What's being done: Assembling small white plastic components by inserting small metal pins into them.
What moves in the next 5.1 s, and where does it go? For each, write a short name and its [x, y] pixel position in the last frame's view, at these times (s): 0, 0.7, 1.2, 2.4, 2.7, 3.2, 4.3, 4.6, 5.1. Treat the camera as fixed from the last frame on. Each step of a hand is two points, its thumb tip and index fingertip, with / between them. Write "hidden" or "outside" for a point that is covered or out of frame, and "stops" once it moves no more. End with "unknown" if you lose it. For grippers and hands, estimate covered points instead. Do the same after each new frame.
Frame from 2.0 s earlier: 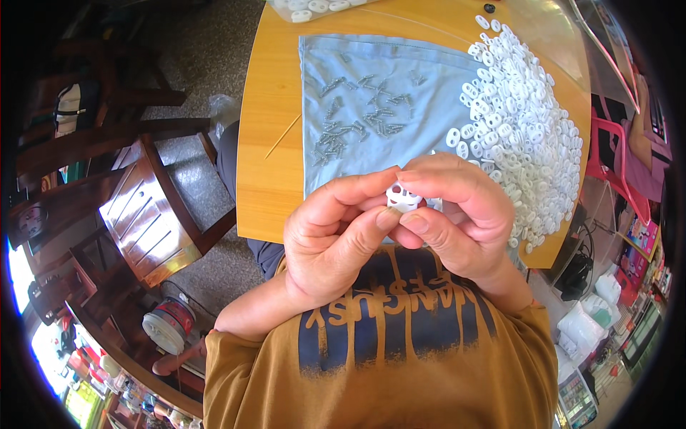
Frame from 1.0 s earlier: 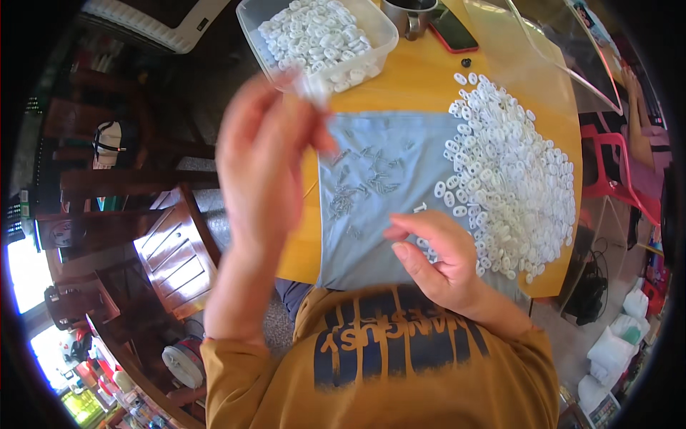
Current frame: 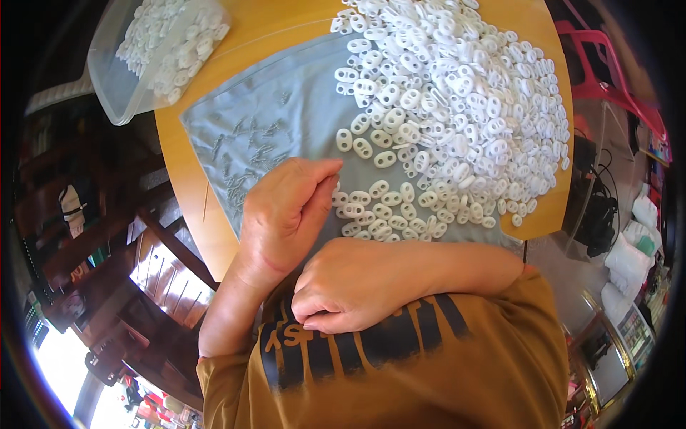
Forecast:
small white plastic insert: hidden hidden [300, 224] [321, 283] [317, 284] [245, 244] [259, 242] stops
left hand: [328, 181]/[334, 165] [383, 156]/[393, 145] [288, 225]/[286, 209] [316, 284]/[320, 274] [311, 283]/[314, 273] [242, 254]/[233, 230] [258, 251]/[249, 236] [255, 254]/[246, 240] [256, 248]/[247, 230]
right hand: [317, 323]/[332, 313] [319, 319]/[321, 315] [316, 320]/[318, 315] [312, 134]/[319, 129] [315, 134]/[321, 130] [267, 245]/[254, 224] [275, 247]/[254, 240] [273, 245]/[255, 243] [268, 247]/[257, 239]

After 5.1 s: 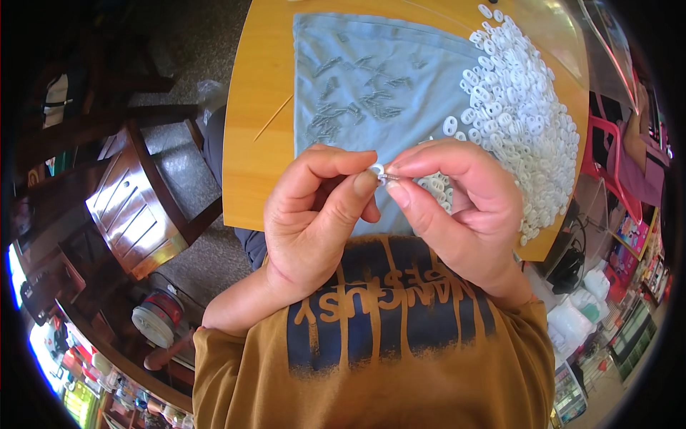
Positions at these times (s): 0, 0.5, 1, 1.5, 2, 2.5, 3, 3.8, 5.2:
small white plastic insert: [377, 174] [335, 198] [340, 187] [333, 190] [338, 185] [389, 168] [381, 179] [381, 181] [382, 175]
small metal spring pin: [390, 177] [372, 185] [358, 192] [344, 192] [351, 188] [404, 171] [396, 181] [395, 183] [398, 177]
white oval plastic shell: [450, 125] [450, 125] [450, 125] [447, 128] [449, 128] [416, 181] [407, 181] [415, 178] [417, 174]
left hand: [367, 185]/[371, 161] [326, 207]/[327, 192] [331, 192]/[330, 176] [324, 197]/[323, 180] [326, 193]/[327, 173] [373, 172]/[386, 138] [360, 185]/[376, 156] [364, 185]/[369, 160] [373, 187]/[373, 161]
right hand: [400, 186]/[404, 172] [360, 200]/[363, 197] [367, 201]/[376, 187] [462, 135]/[457, 125] [456, 135]/[454, 126] [426, 199]/[416, 164] [414, 209]/[398, 168] [428, 195]/[418, 150] [434, 173]/[410, 164]

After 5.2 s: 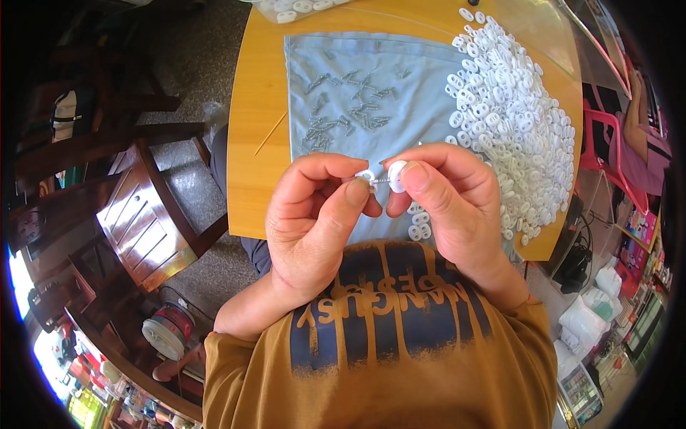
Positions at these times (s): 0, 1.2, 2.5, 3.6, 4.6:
small white plastic insert: [366, 179] [372, 183] [392, 207] [398, 212] [395, 212]
white oval plastic shell: [398, 176] [386, 181] [396, 194] [400, 200] [400, 200]
left hand: [357, 191]/[357, 167] [365, 198]/[363, 168] [369, 223]/[372, 167] [384, 228]/[380, 184] [386, 233]/[374, 186]
right hand: [411, 174]/[391, 168] [396, 187]/[383, 158] [389, 228]/[377, 161] [392, 229]/[379, 171] [397, 223]/[378, 173]

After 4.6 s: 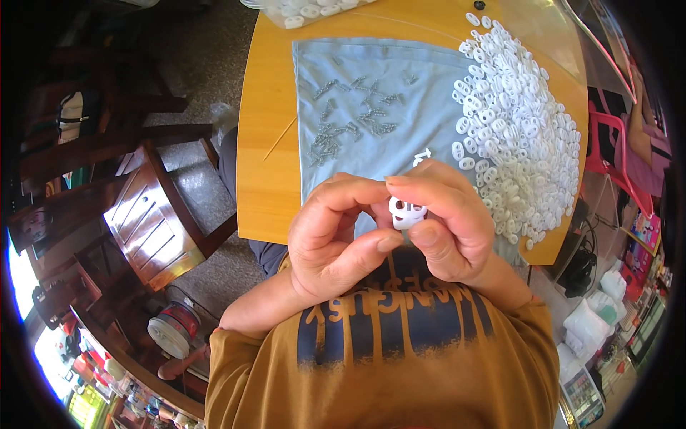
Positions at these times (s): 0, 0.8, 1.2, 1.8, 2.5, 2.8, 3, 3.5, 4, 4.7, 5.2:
white oval plastic shell: [407, 208] [413, 207] [418, 206] [410, 223] [392, 184] outside hidden hidden hidden hidden hidden
left hand: [393, 240]/[383, 194] [411, 229]/[398, 189] [413, 230]/[398, 196] [410, 234]/[393, 216] [392, 193]/[376, 178] [306, 9]/[312, 2] [352, 95]/[357, 67] [318, 233]/[320, 211] [360, 242]/[363, 224] [434, 231]/[460, 182] [464, 160]/[483, 147]
right hand: [404, 231]/[387, 183] [419, 225]/[398, 179] [420, 224]/[401, 179] [415, 227]/[394, 198] [387, 203]/[376, 157] [396, 212]/[390, 174] [371, 266]/[353, 247] [354, 330]/[343, 317] [365, 346]/[353, 333] [381, 321]/[372, 310] [382, 302]/[371, 289]

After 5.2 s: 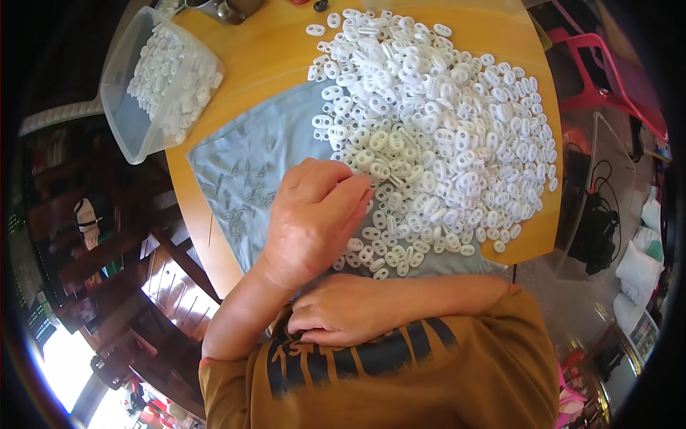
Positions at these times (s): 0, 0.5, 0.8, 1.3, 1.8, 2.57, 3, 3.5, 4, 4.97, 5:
small white plastic insert: hidden hidden [289, 273] [277, 275] [283, 287] [246, 271] [247, 274] [250, 273] [252, 279] [249, 272] [248, 272]
small metal spring pin: hidden hidden hidden hidden [273, 204] [252, 277] [245, 281] [243, 279] [245, 284] [251, 275] [250, 275]
left hand: [358, 195]/[366, 177] [360, 212]/[360, 206] [287, 281]/[284, 272] [279, 283]/[274, 278] [281, 290]/[280, 290] [245, 279]/[239, 263] [245, 283]/[241, 259] [253, 281]/[241, 264] [255, 283]/[240, 269] [253, 283]/[244, 264] [251, 283]/[243, 263]
right hand: [310, 343]/[304, 331] [313, 340]/[306, 331] [308, 319]/[301, 313] [271, 219]/[267, 216] [283, 202]/[281, 198] [260, 275]/[252, 266] [254, 281]/[243, 270] [259, 278]/[238, 280] [264, 284]/[239, 288] [262, 289]/[248, 275] [260, 290]/[247, 274]

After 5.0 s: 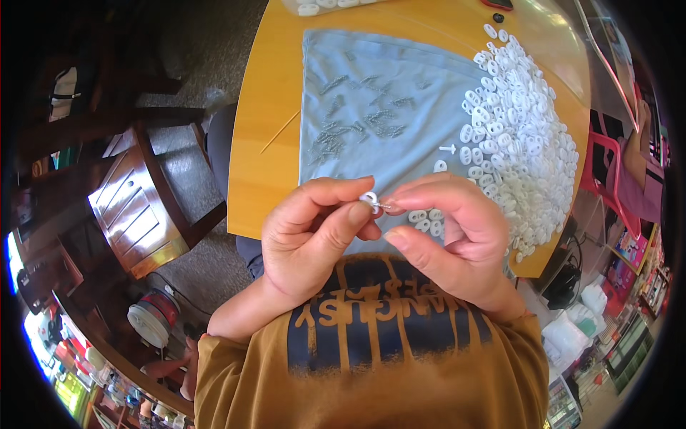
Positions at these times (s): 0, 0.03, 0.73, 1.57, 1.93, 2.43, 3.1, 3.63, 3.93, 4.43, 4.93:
small white plastic insert: [370, 202] [369, 201] [365, 200] [346, 198] [346, 200] [410, 199] [409, 197] [403, 205] [405, 203] [415, 198] [416, 200]
small metal spring pin: [384, 206] [383, 204] [370, 203] [358, 202] [357, 203] [424, 201] [422, 200] [417, 203] hidden hidden hidden
white oval plastic shell: hidden hidden [492, 99] [476, 96] [499, 118] [456, 206] [447, 197] [460, 198] [453, 202] [439, 190] [434, 189]
left hand: [365, 219]/[373, 188] [363, 217]/[370, 186] [360, 211]/[363, 189] [341, 205]/[338, 183] [341, 208]/[340, 186] [398, 209]/[403, 179] [397, 208]/[402, 185] [396, 213]/[394, 191] [399, 213]/[397, 191] [400, 213]/[404, 162] [399, 216]/[404, 157]
right hand: [395, 227]/[404, 203] [393, 228]/[404, 202] [388, 212]/[396, 209] [474, 103]/[477, 101] [501, 117]/[483, 113] [452, 208]/[441, 180] [452, 211]/[430, 183] [459, 212]/[437, 173] [439, 219]/[443, 180] [435, 207]/[434, 171] [425, 222]/[421, 166]

